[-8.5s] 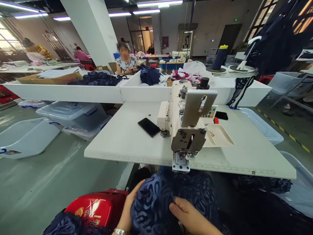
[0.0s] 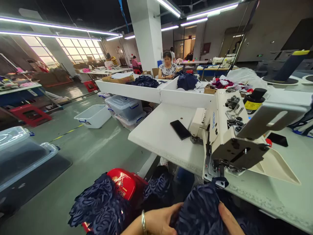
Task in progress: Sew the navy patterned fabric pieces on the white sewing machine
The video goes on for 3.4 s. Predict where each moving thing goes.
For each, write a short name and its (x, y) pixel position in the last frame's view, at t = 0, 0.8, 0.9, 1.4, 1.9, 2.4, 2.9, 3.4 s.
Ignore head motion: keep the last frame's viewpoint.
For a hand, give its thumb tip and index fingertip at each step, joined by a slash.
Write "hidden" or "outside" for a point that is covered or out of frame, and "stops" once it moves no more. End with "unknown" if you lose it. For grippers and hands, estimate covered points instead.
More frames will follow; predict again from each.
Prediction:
navy patterned bra piece: (202, 210) (160, 182) stops
navy patterned bra piece: hidden (215, 216) (215, 214) (213, 210) (231, 227) (221, 204) (226, 205) (225, 206)
left hand: outside/(192, 205) (174, 191)/(175, 182) (188, 197)/(189, 189) (196, 196)/(197, 199) (226, 221)/(230, 214) (204, 186)/(216, 181) (209, 190)/(216, 179) (216, 192)/(219, 181)
right hand: (217, 199)/(203, 198) (214, 213)/(211, 215) (216, 214)/(211, 216) (218, 220)/(215, 208) (239, 203)/(219, 196) (222, 163)/(217, 157) (220, 161)/(218, 151) (227, 164)/(222, 157)

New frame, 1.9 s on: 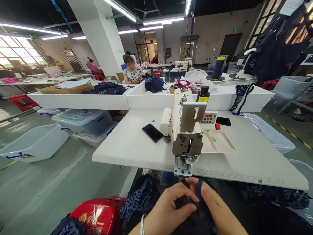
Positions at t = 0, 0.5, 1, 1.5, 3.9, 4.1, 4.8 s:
navy patterned bra piece: (198, 212) (191, 194) (195, 193) (194, 193) (181, 176) (187, 182) (193, 192)
left hand: (194, 208)/(196, 201) (175, 183)/(185, 174) (181, 184)/(186, 171) (186, 184)/(188, 173) (177, 173)/(180, 171) (183, 181)/(186, 176) (181, 180)/(186, 171)
right hand: (201, 187)/(189, 186) (187, 156)/(184, 152) (186, 154)/(184, 146) (191, 156)/(188, 150) unknown

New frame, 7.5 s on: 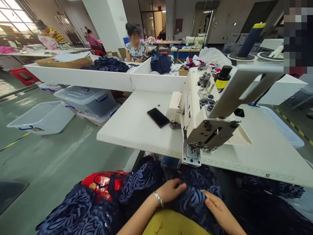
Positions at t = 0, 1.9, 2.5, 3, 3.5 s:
navy patterned bra piece: (195, 197) (204, 176) (198, 175) (194, 174) (189, 173)

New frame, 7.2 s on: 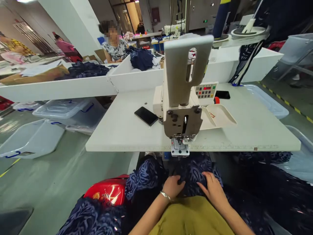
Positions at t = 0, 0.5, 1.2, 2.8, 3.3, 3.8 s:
navy patterned bra piece: (194, 176) (198, 180) (194, 191) (192, 169) (186, 172) (183, 184)
left hand: (185, 184)/(182, 183) (190, 183)/(191, 187) (187, 202)/(189, 198) (179, 161)/(182, 149) (179, 167)/(186, 159) (157, 164)/(160, 157)
right hand: (200, 180)/(200, 174) (197, 201)/(195, 191) (201, 168)/(189, 164) (180, 132)/(175, 126) (189, 165)/(185, 151) unknown

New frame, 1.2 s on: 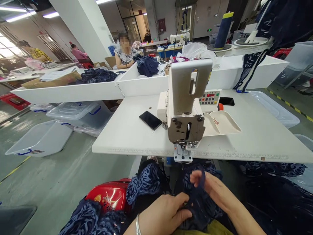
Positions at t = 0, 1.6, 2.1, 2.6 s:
navy patterned bra piece: (197, 199) (196, 176) (190, 178) (185, 190)
left hand: (190, 210)/(192, 206) (182, 166)/(185, 155) (182, 173)/(189, 165) (160, 168)/(163, 161)
right hand: (204, 175)/(192, 170) (184, 137)/(179, 131) (192, 171)/(188, 157) unknown

